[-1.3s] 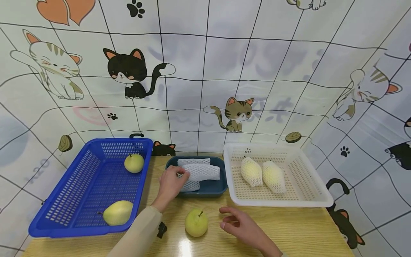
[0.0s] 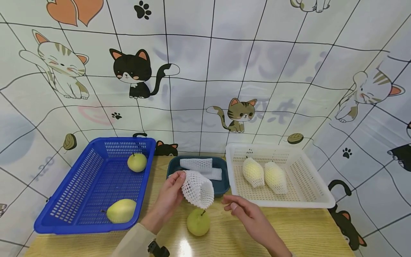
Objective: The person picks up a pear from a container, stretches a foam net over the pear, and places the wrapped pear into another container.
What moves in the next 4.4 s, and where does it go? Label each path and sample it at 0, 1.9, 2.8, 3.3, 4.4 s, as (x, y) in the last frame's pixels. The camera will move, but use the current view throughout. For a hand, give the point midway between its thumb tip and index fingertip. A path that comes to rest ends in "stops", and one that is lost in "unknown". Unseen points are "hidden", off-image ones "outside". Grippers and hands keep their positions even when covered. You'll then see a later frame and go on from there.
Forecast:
white foam net: (198, 189) (196, 199) (202, 212) (201, 215) (200, 218)
right hand: (230, 201) (218, 192) (213, 201) (212, 205) (209, 212)

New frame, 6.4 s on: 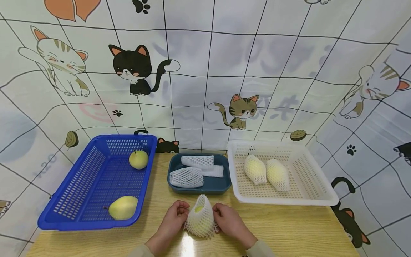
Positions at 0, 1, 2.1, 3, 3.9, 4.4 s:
yellow-green pear: (200, 221) (200, 221) (201, 222) (200, 222) (202, 209) (202, 207)
white foam net: (200, 218) (201, 219) (201, 222) (200, 222) (202, 206) (202, 204)
left hand: (190, 211) (190, 216) (194, 220) (200, 223) (200, 208) (201, 205)
right hand: (212, 214) (216, 219) (215, 222) (211, 223) (209, 210) (206, 212)

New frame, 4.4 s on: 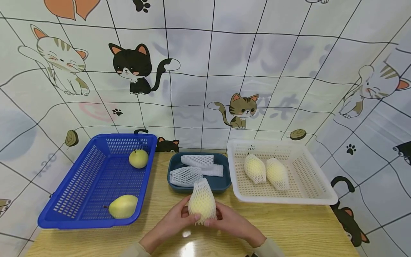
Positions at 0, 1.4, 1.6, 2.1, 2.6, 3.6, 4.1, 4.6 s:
yellow-green pear: (202, 206) (197, 202) (196, 200) (197, 201) (202, 204) (208, 202) stops
left hand: (201, 204) (198, 197) (199, 196) (199, 199) (204, 203) (200, 209) (199, 214) (200, 210)
right hand: (206, 212) (212, 210) (214, 213) (217, 202) (208, 198) stops

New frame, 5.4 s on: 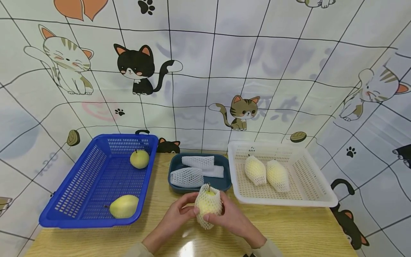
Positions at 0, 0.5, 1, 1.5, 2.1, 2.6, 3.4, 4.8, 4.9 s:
yellow-green pear: (209, 205) (224, 196) (251, 177) (257, 174) (251, 182) stops
white foam net: (209, 206) (224, 196) (252, 177) (257, 173) (250, 181) stops
left hand: (201, 200) (192, 196) (189, 195) (188, 194) (189, 198) (188, 197) (157, 182) (132, 205) (130, 204)
right hand: (210, 202) (227, 192) (254, 174) (260, 172) (254, 185) (254, 181) stops

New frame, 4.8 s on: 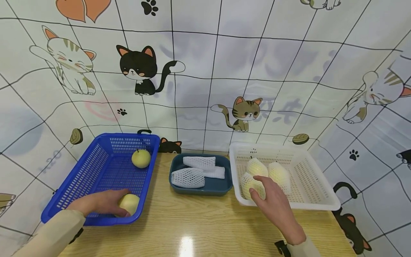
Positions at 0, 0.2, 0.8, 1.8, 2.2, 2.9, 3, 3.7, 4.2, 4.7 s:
yellow-green pear: (127, 205) (127, 204) (127, 184) (171, 200) (185, 215) (194, 223) stops
left hand: (133, 205) (131, 204) (134, 184) (178, 203) (194, 215) (200, 223) (201, 223) (187, 194) (180, 174) (182, 178)
right hand: (254, 183) (254, 183) (253, 184) (247, 188) (247, 190) (243, 191) (243, 191) (242, 190) (239, 192) (238, 193)

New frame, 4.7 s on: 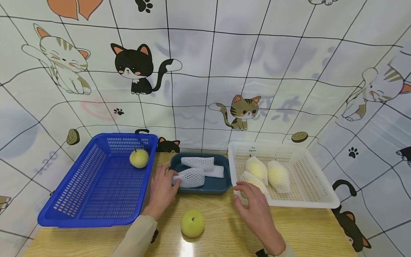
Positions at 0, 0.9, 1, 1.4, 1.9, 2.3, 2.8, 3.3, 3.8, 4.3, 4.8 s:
white foam net: (189, 178) (198, 181) (200, 183) (201, 186) (199, 187) (198, 194) (194, 206) (189, 209) (195, 214) (198, 204) (196, 201)
left hand: (180, 178) (186, 188) (188, 189) (188, 194) (187, 197) (176, 182) (189, 182) (196, 187) (198, 194) (188, 190) (187, 191)
right hand: (236, 193) (229, 188) (226, 186) (221, 180) (218, 179) (219, 181) (213, 187) (208, 190) (205, 192) (205, 194) (212, 190)

